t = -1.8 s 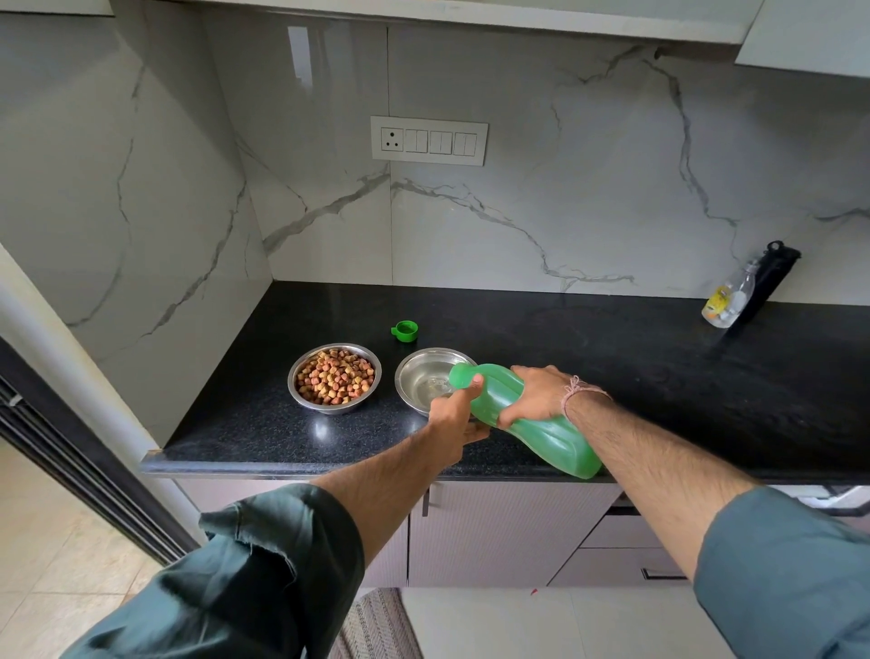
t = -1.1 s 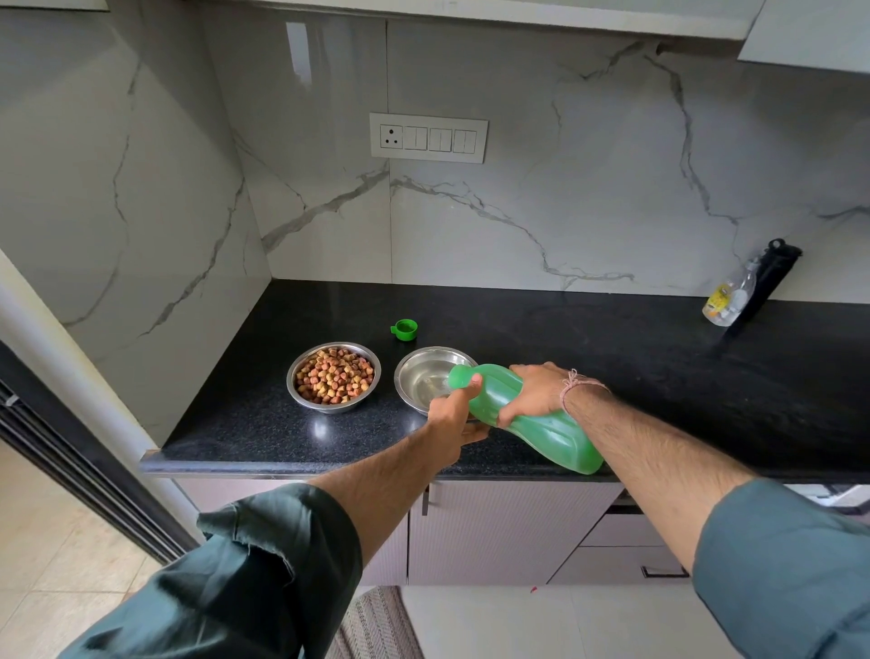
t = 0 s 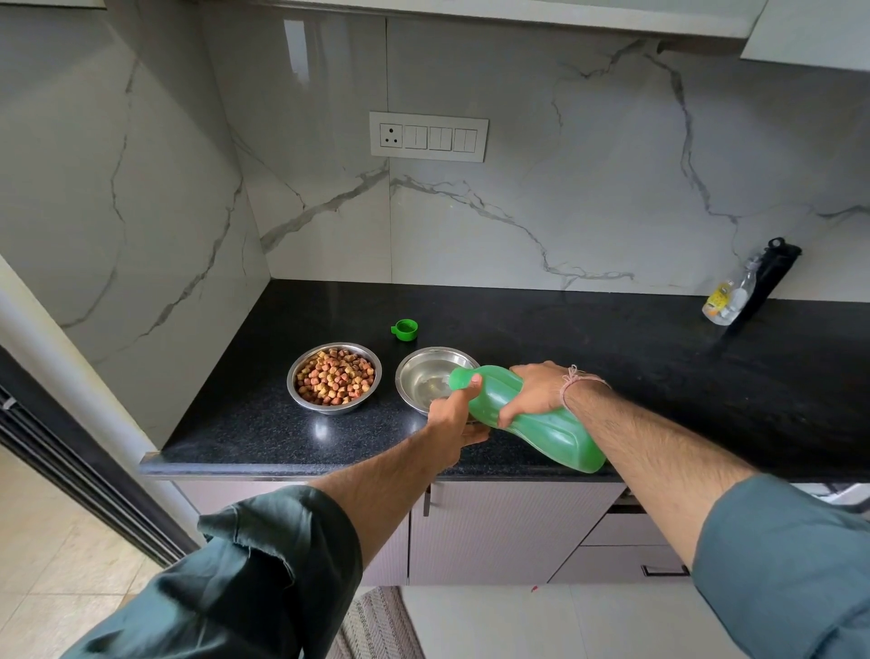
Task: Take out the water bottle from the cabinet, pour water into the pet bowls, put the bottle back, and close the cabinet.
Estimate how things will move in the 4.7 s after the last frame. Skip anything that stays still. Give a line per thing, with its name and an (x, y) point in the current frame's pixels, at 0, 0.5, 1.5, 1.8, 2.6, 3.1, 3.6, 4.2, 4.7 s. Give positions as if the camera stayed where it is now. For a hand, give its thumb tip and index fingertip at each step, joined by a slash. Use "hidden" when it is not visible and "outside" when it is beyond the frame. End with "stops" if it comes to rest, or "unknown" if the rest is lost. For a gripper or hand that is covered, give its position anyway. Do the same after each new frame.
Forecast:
green plastic water bottle: (531, 419) (527, 423) (460, 288) (436, 299) stops
green bottle cap: (405, 330) (405, 330) (411, 319) (406, 325) (430, 240) (449, 244) (447, 253) (446, 251) (447, 246)
left hand: (479, 378)/(481, 395) (487, 378)/(481, 391) (417, 325)/(400, 317) (413, 335)/(398, 319) (422, 249)/(431, 233) (456, 251)/(438, 249) (437, 268)/(451, 250) (436, 260)/(450, 247) (455, 260)/(448, 240)
right hand: (495, 428)/(506, 398) (494, 428)/(510, 394) (447, 308)/(470, 282) (426, 319)/(446, 294) (421, 283)/(430, 269) stops

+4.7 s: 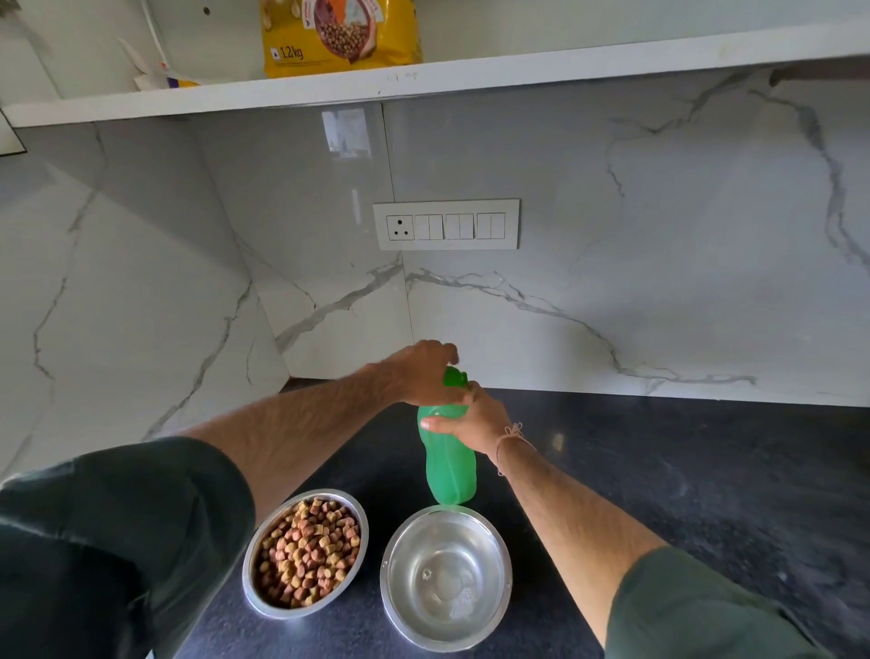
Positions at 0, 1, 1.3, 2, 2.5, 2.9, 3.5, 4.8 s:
green plastic water bottle: (449, 446) (448, 449) (440, 443) outside outside outside outside outside
green bottle cap: (454, 378) (452, 383) (426, 369) outside outside outside outside hidden
left hand: (465, 398)/(461, 363) (465, 397)/(453, 367) (443, 384)/(435, 344) outside (469, 25)/outside (464, 40)/outside (459, 47)/outside unknown
right hand: (419, 423)/(444, 402) (419, 424)/(445, 404) (406, 426)/(435, 384) outside outside outside outside/(512, 19) unknown

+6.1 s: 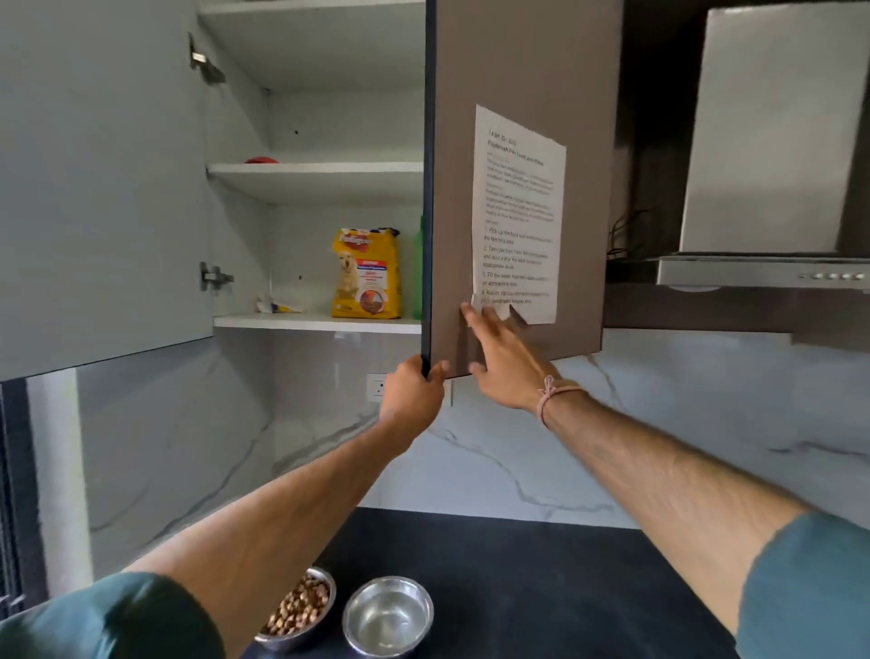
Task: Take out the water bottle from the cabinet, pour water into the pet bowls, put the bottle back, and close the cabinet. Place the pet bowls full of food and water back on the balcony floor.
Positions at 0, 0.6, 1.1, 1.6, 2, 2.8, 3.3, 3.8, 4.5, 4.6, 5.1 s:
cabinet door with instruction sheet: (519, 183) (504, 211) (510, 224) (505, 215) (504, 201) (504, 201) (504, 201) (504, 201) (504, 201) (504, 201) hidden
cabinet door labeled WS 19: (98, 177) (98, 177) (98, 177) (98, 177) (98, 177) (194, 164) (266, 196) (284, 229) (290, 309) (290, 309) hidden
left hand: (442, 358)/(439, 374) (396, 338)/(397, 347) (397, 336)/(403, 345) (347, 379)/(352, 388) (78, 390)/(145, 387) (253, 359)/(257, 350) (347, 345)/(348, 349) (376, 338)/(369, 344) (326, 458)/(321, 458) (304, 494)/(300, 493) (262, 597)/(256, 606)
right hand: (475, 365)/(468, 301) (433, 341)/(418, 299) (427, 337)/(420, 301) (416, 337)/(415, 314) (265, 326)/(262, 309) (245, 323)/(231, 269) (344, 336)/(346, 294) (378, 329)/(380, 297) (397, 421)/(398, 402) (400, 454)/(403, 437) (404, 579)/(418, 584)

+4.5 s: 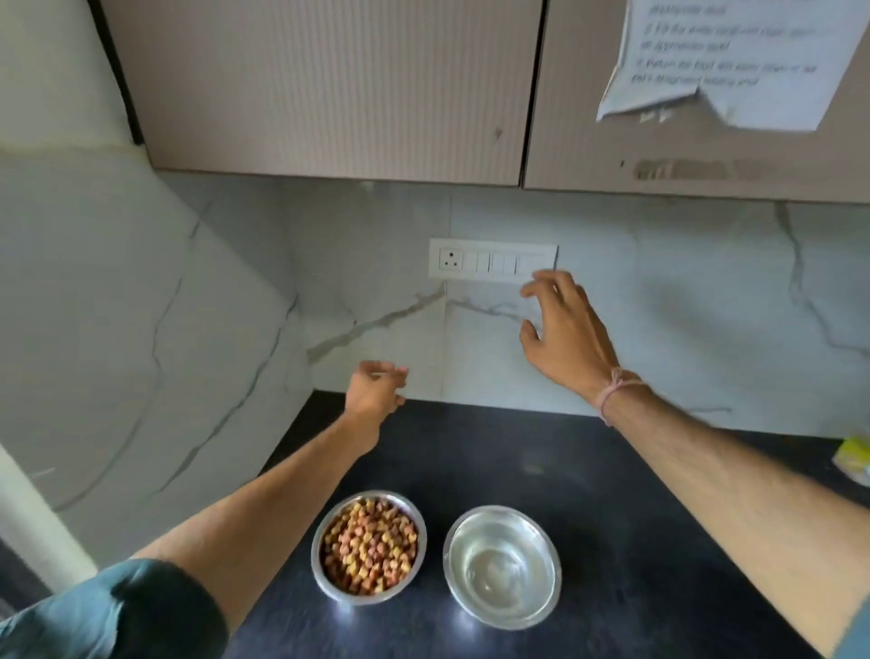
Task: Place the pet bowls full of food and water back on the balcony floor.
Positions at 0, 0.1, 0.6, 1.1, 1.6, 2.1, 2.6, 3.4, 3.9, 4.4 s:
steel bowl of kibble: (368, 546) (368, 546) (375, 544) (379, 549) (338, 601) outside outside hidden hidden outside
steel water bowl: (502, 567) (502, 567) (505, 565) (501, 564) (470, 576) outside outside outside outside outside
left hand: (402, 373)/(392, 371) (373, 419)/(366, 415) (333, 539)/(326, 545) (321, 554)/(318, 561) (270, 614)/(277, 625) outside outside unknown
right hand: (528, 328)/(527, 296) (523, 375)/(524, 348) (513, 519)/(527, 520) (517, 526)/(531, 547) (485, 526)/(497, 546) (360, 592)/(384, 614) outside outside outside outside

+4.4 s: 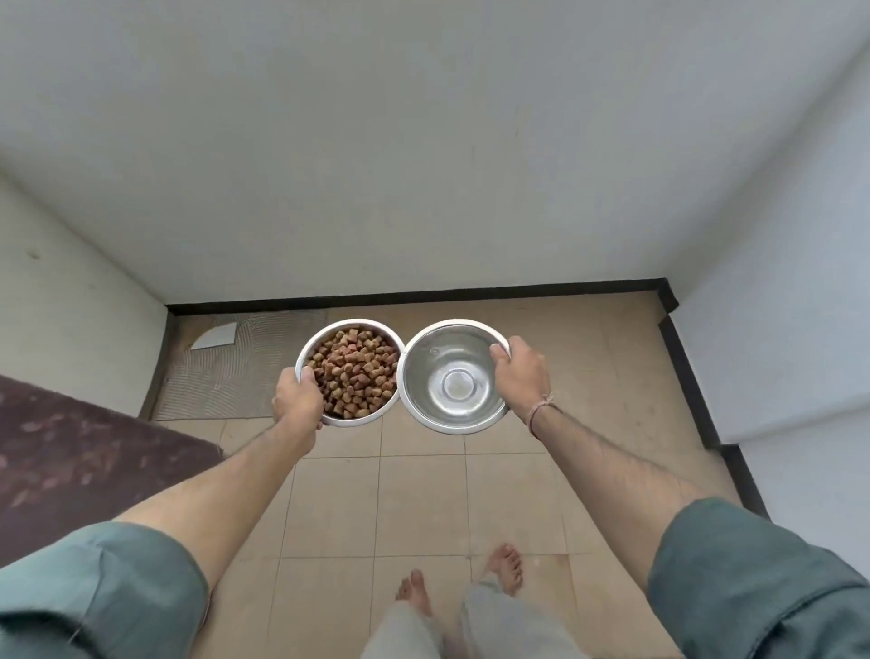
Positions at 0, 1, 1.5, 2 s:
steel bowl of kibble: (351, 372) (401, 385) (413, 388) (414, 411)
steel water bowl: (455, 376) (475, 377) (475, 393) (475, 399)
right hand: (500, 347)/(506, 364) (498, 366)/(500, 374) (494, 387)/(496, 395) (491, 395)/(493, 401)

